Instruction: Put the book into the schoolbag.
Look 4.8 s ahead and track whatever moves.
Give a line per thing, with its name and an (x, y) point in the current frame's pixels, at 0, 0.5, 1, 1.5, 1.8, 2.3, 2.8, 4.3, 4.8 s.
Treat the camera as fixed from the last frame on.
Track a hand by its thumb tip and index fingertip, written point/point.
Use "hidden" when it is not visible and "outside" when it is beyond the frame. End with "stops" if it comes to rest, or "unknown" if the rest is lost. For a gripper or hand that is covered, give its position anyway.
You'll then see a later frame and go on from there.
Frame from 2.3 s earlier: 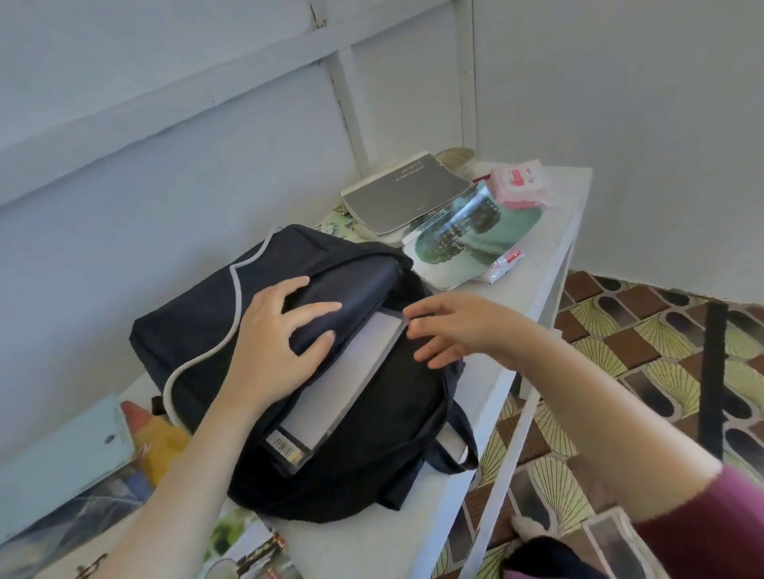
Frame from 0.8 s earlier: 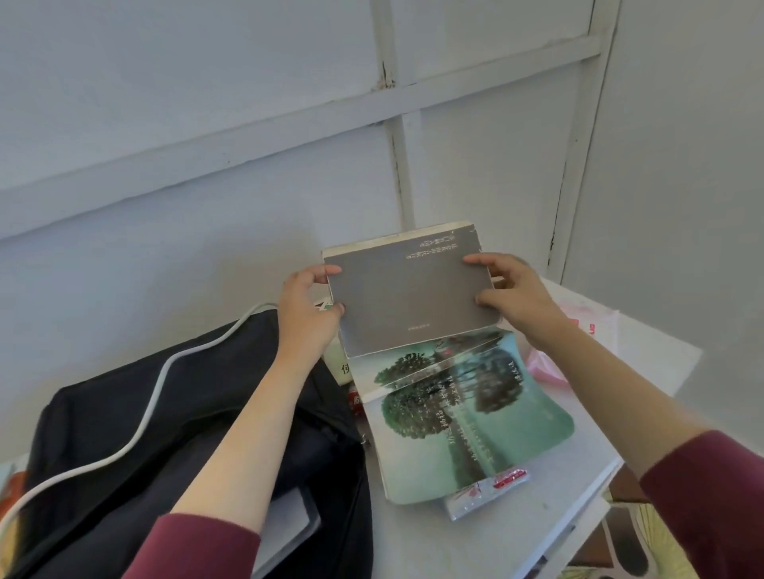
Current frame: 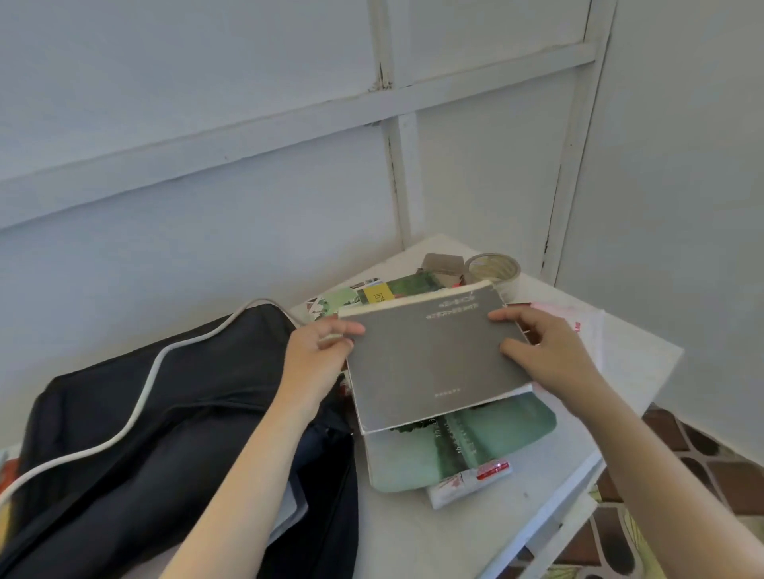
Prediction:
black backpack: (185, 460) (185, 460) (185, 460) (185, 460) (176, 522) (148, 548) (137, 544) (168, 532) (176, 478)
gray book: (434, 356) (424, 367) (323, 438) outside outside (124, 542) (100, 550) hidden hidden
teal book with trees on the cover: (463, 439) (463, 439) (463, 439) (463, 439) (463, 439) (463, 439) (463, 439) (463, 439) (425, 389)
left hand: (347, 343)/(364, 330) (357, 365)/(373, 326) (246, 379)/(266, 343) (156, 562)/(156, 508) (119, 498)/(137, 510) (74, 476)/(85, 470) (60, 469)/(77, 456) (124, 489)/(142, 482) (347, 425)/(366, 422)
right hand: (502, 342)/(486, 315) (488, 349)/(479, 325) (432, 428)/(402, 369) (416, 571)/(382, 505) outside (228, 528)/(235, 461) outside/(161, 515) (186, 559)/(209, 519) (467, 385)/(443, 372)

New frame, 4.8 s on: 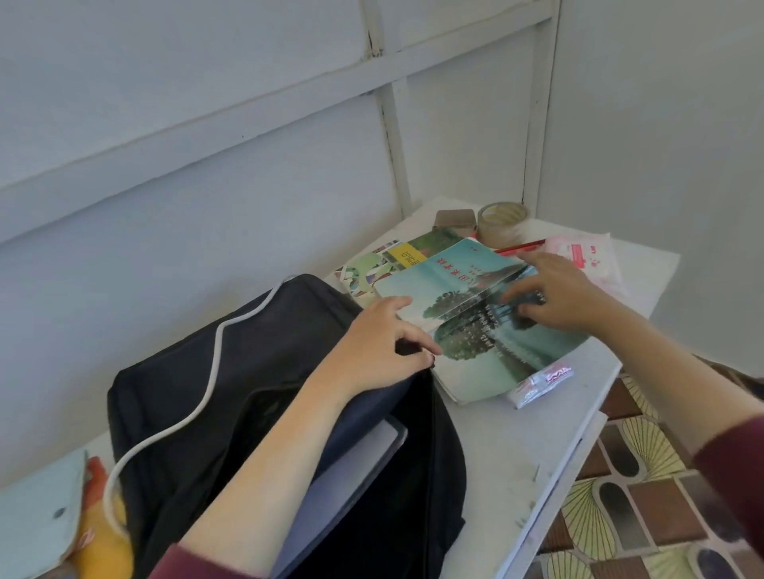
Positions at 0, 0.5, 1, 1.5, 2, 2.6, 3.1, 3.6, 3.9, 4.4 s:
black backpack: (281, 442) (281, 442) (281, 442) (281, 442) (295, 454) (283, 471) (263, 487) (272, 490) stops
teal book with trees on the cover: (480, 320) (480, 300) (448, 234) (460, 271) (475, 351) (454, 447) (389, 497) (301, 428) (295, 439) (290, 414)
left hand: (433, 352)/(449, 346) (418, 296)/(449, 271) (371, 214)/(387, 177) (385, 298)/(392, 269) (341, 480)/(340, 427) (253, 409)/(293, 423) (242, 430)/(263, 399) (229, 423)/(254, 395) (226, 429)/(247, 397) (219, 430)/(246, 402)
right hand: (518, 309)/(494, 302) (522, 267)/(499, 254) (515, 229)/(491, 194) (514, 282)/(495, 236) (530, 373)/(525, 323) (523, 473)/(505, 412) (455, 484)/(424, 429) (315, 457)/(306, 388) (333, 474)/(313, 442) (303, 449)/(290, 424)

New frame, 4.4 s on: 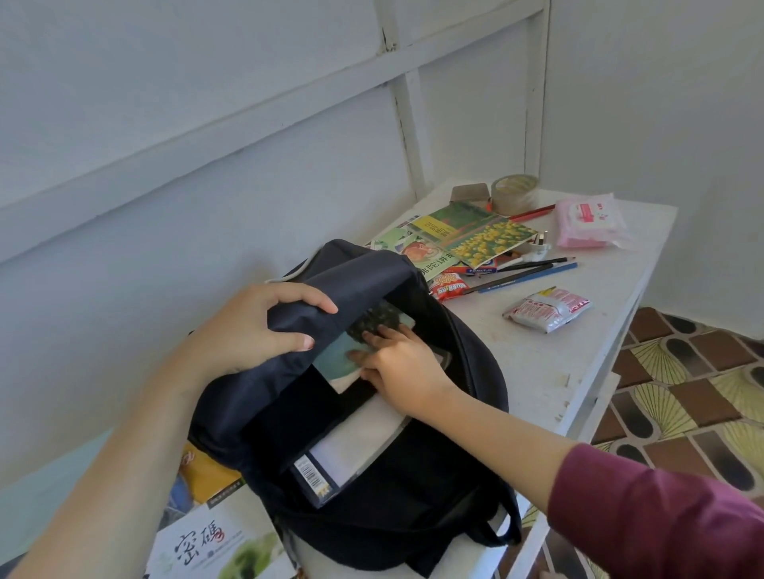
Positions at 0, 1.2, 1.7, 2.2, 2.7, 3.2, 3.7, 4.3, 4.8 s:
black backpack: (346, 406) (344, 399) (364, 383) (362, 368) (360, 377) (350, 392) (337, 408) (346, 402) (347, 403)
book with yellow tulip cover: (473, 233) (473, 233) (473, 233) (473, 227) (469, 233) (479, 278) (444, 390) (356, 367) (356, 342)
left hand: (312, 340)/(338, 310) (313, 343)/(338, 311) (364, 358)/(383, 338) (419, 341)/(432, 300) (382, 374)/(401, 309) (346, 344)/(352, 289) (320, 316)/(341, 265) stops
right hand: (366, 375)/(351, 357) (348, 379)/(358, 330) (485, 274)/(472, 277) (494, 240)/(492, 234) (506, 251)/(500, 229) (543, 300)/(524, 270) (500, 362)/(471, 342) (377, 385)/(373, 344) (365, 352)/(370, 320)

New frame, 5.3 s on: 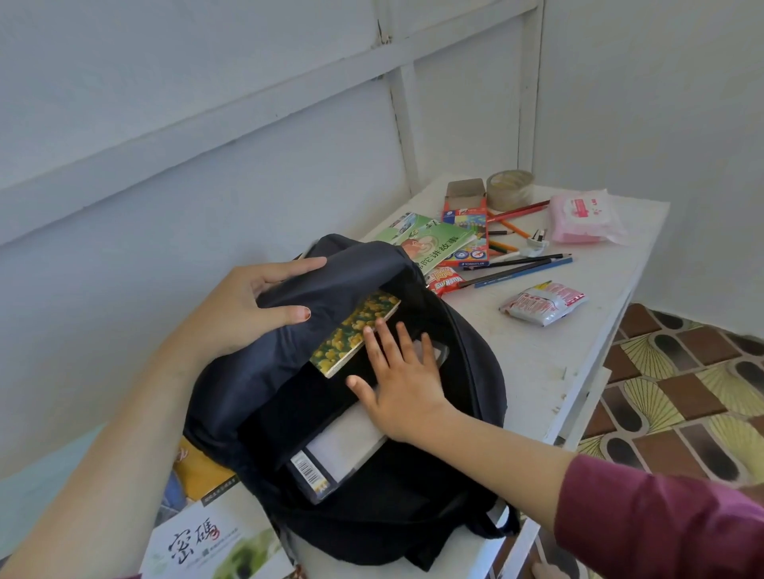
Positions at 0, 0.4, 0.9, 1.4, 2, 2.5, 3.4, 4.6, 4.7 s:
black backpack: (340, 400) (341, 390) (362, 366) (364, 349) (366, 357) (367, 393) (349, 405) stops
light green illustrated booklet: (426, 241) (426, 241) (426, 241) (413, 237) (418, 218) (435, 238) (355, 341) (350, 331) (349, 332)
left hand: (312, 310)/(329, 257) (311, 309)/(331, 257) (344, 325)/(367, 275) (332, 319)/(353, 267) (327, 318)/(352, 291) (320, 308)/(346, 284) (305, 310)/(336, 287) (299, 307)/(325, 281) (298, 307)/(325, 282)
right hand: (351, 372)/(369, 321) (343, 364)/(360, 314) (443, 289)/(434, 301) (440, 243)/(455, 226) (457, 225)/(442, 212) (513, 256)/(496, 235) (415, 330)/(392, 314) (342, 372)/(322, 339) (343, 371)/(323, 337)

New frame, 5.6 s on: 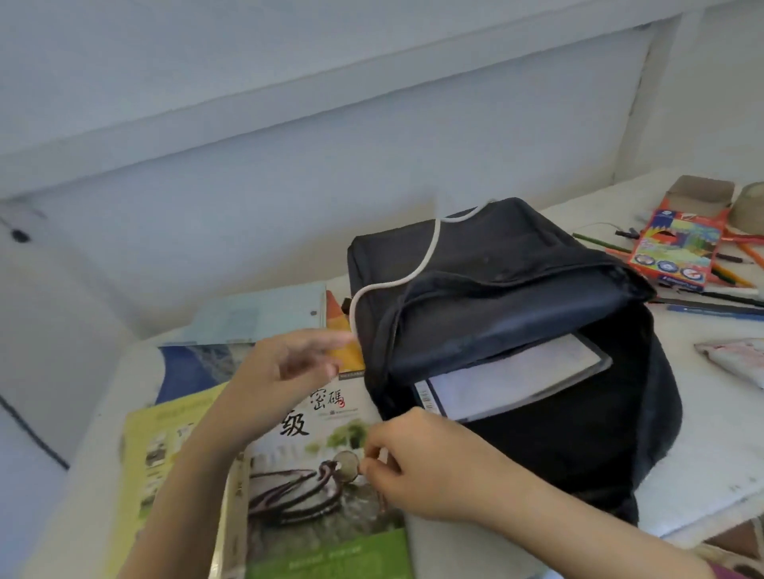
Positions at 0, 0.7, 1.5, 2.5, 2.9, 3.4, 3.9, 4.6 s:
black backpack: (513, 346) (513, 346) (513, 346) (513, 346) (513, 346) (484, 347) (476, 348) (479, 353)
white and green book with bracelet picture: (320, 478) (292, 507) (194, 395) (487, 392) (601, 382) (710, 370) (701, 353) (643, 364)
left hand: (339, 366)/(358, 340) (230, 469)/(254, 431) (105, 348)/(120, 302) (467, 344)/(540, 313) (567, 300)/(647, 288) (546, 473)/(637, 380) (494, 428)/(504, 371) (473, 324)/(507, 324)
right hand: (357, 449)/(379, 460) (341, 478)/(350, 450) (285, 385)/(271, 301) (580, 373)/(525, 333) (700, 414)/(685, 331) outside outside (736, 431)/(743, 363)

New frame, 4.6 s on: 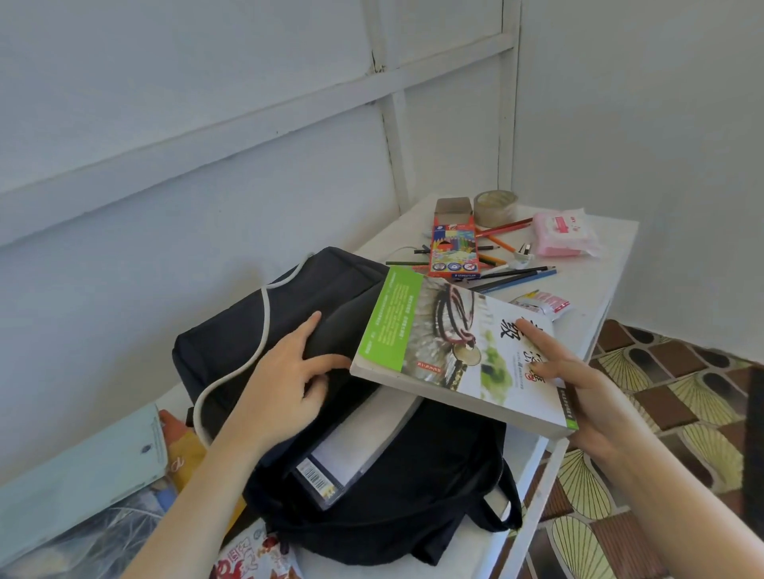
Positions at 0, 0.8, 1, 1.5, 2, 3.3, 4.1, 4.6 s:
black backpack: (346, 400) (332, 398) (331, 398) (323, 382) (326, 374) (325, 401) (298, 446) (298, 446)
white and green book with bracelet picture: (460, 350) (418, 364) (377, 341) (349, 338) (348, 333) (347, 339) hidden hidden
blue book with astronaut cover: (84, 501) (84, 501) (84, 501) (84, 501) (84, 501) (84, 501) outside outside
left hand: (328, 377)/(356, 363) (299, 332)/(322, 272) (299, 333)/(323, 273) (298, 340)/(318, 278) (298, 340)/(318, 279) (292, 371)/(304, 322) outside outside
right hand: (528, 370)/(511, 320) (479, 361)/(453, 319) (425, 342)/(417, 301) (344, 357)/(360, 312) (338, 378)/(349, 342) (325, 417)/(332, 362) (136, 502)/(153, 520) (128, 391)/(78, 399)

